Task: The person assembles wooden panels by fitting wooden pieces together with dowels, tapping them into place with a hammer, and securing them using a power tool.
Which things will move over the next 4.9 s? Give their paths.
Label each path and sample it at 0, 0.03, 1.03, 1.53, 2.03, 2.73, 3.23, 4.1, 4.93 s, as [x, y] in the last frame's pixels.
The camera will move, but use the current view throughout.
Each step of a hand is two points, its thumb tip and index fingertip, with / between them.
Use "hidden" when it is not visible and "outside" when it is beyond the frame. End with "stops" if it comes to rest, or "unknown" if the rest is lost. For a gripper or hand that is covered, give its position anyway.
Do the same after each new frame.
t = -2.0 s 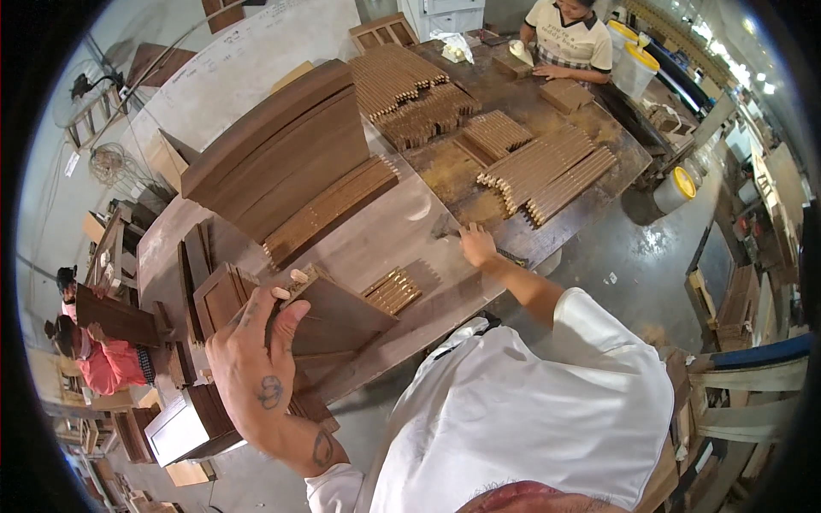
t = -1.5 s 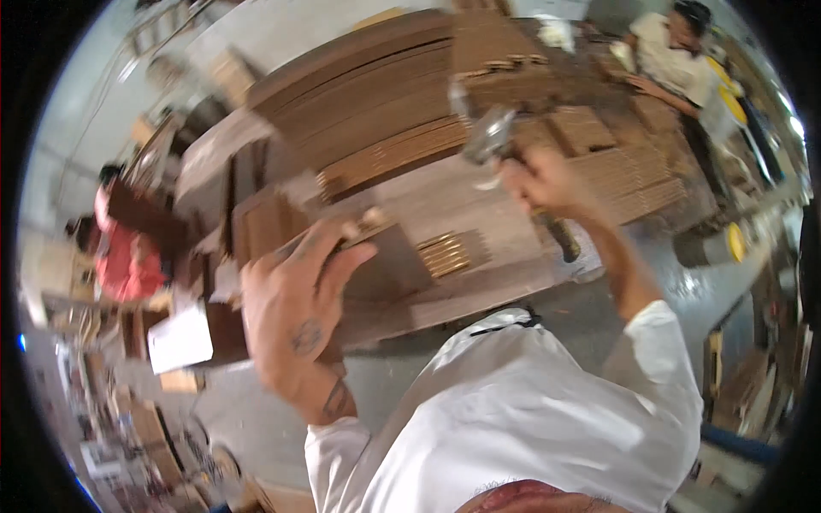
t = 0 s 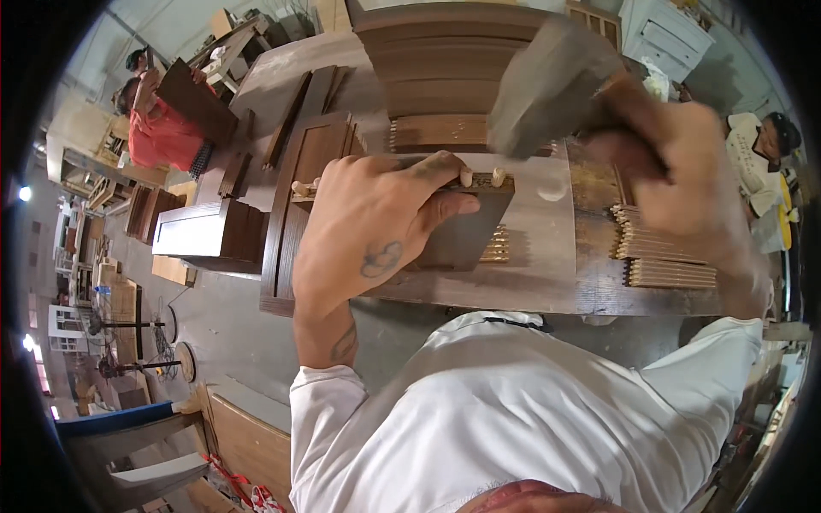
brown wooden door panel with dowels: [443, 228] [444, 228] [414, 228] [423, 216] [406, 249] [422, 251] [429, 251] [473, 220] [477, 226]
hammer with yellow and black handle: [616, 109] [636, 89] [254, 109] [508, 73] [556, 249] [559, 257] stops
short brown wooden rail: hidden hidden hidden hidden hidden [458, 226] [612, 145] [649, 32] [539, 54]
left hand: [461, 202]/[443, 174] [462, 203]/[445, 175] [389, 219]/[368, 170] [362, 212]/[336, 170] [333, 251]/[308, 190] [347, 250]/[320, 191] [360, 257]/[333, 214] [410, 192]/[375, 175] [426, 198]/[390, 173]
right hand: [600, 145]/[593, 120] [612, 131]/[609, 99] [471, 66]/[417, 63] [494, 98]/[496, 82] [538, 222]/[541, 215] [477, 227]/[485, 218] [641, 139]/[623, 126] [689, 74]/outside [504, 99]/outside

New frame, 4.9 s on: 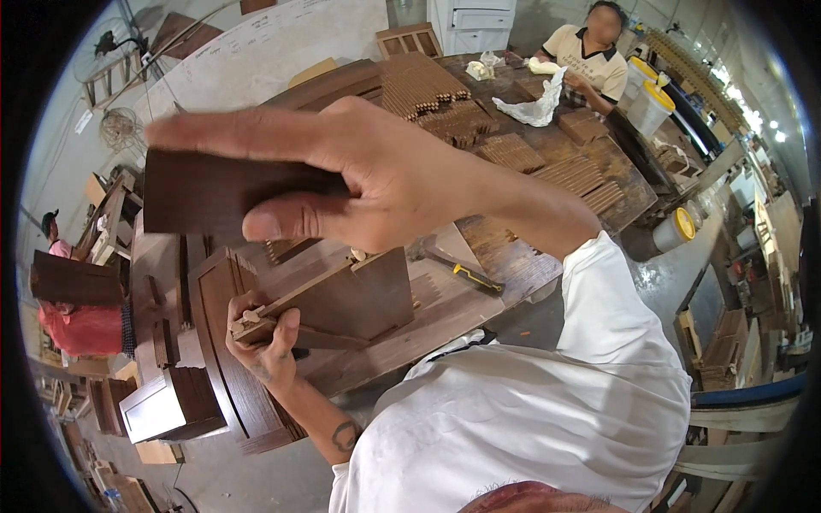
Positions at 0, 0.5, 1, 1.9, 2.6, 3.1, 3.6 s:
brown wooden door panel with dowels: [346, 305] [335, 308] [326, 316] [348, 329] [368, 307] [355, 310] [358, 298]
short brown wooden rail: [244, 195] [230, 230] [245, 278] [261, 325] [341, 224] [298, 276] [345, 228]
left hand: [291, 309]/[260, 302] [309, 301]/[279, 295] [312, 301]/[285, 278] [329, 298]/[288, 273] [364, 275]/[320, 250] [351, 286]/[308, 258] [328, 281]/[298, 256]
right hand: [250, 238]/[167, 143] [241, 235]/[175, 154] [281, 289]/[192, 262] [270, 359]/[184, 258] [226, 268]/[176, 203] [269, 344]/[211, 233] [466, 195]/[472, 185]

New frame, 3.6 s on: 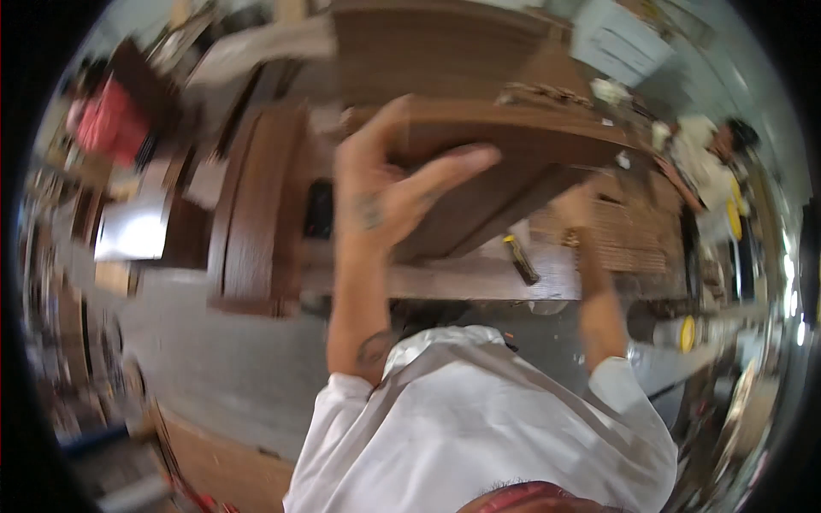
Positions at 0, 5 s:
brown wooden door panel with dowels: [481, 199] [498, 170]
short brown wooden rail: [513, 128] [517, 112]
left hand: [465, 165]/[440, 126] [480, 152]/[462, 136]

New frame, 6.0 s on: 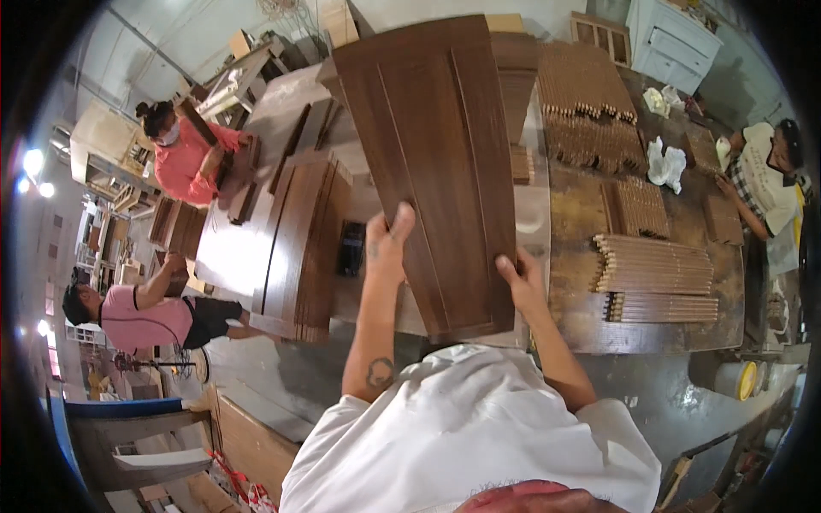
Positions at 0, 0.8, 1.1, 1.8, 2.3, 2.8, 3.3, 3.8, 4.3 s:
brown wooden door panel with dowels: [436, 180] [288, 242] [261, 236] [285, 235] stops
short brown wooden rail: [409, 36] [297, 94] [266, 116] [307, 150] [308, 148] [303, 151] [303, 151] [303, 151] hidden
left hand: [402, 199]/[410, 198] [260, 244]/[270, 232] [251, 260]/[253, 258] [272, 266]/[265, 260] [274, 266]/[266, 258] [293, 263]/[305, 254] [365, 274]/[334, 264] [377, 265]/[339, 258] [385, 270]/[344, 266]
right hand: [497, 255]/[496, 243] [300, 218]/[316, 220] [265, 260]/[289, 238] [292, 293]/[315, 260] [292, 291]/[314, 260] [435, 296]/[462, 287] [486, 281]/[501, 270] [499, 266]/[511, 254] [524, 252]/[526, 254]

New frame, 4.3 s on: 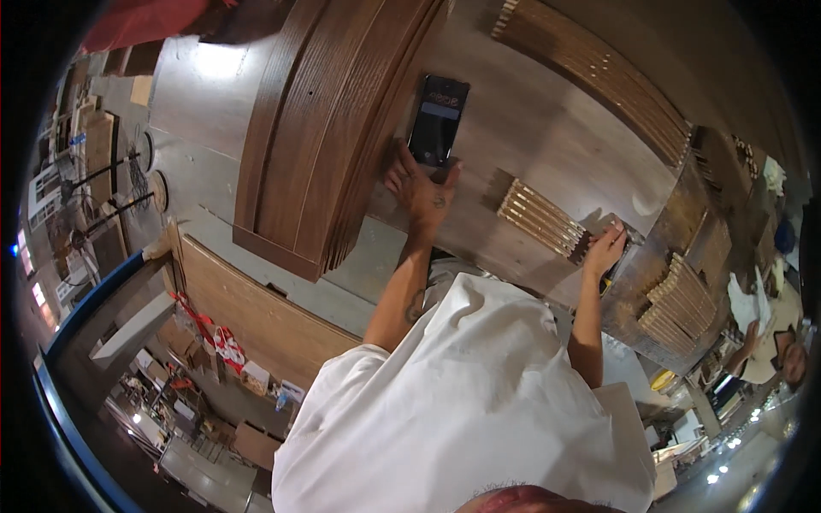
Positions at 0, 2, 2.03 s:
left hand: [461, 168]/[400, 141] [462, 163]/[424, 126] [461, 164]/[424, 127]

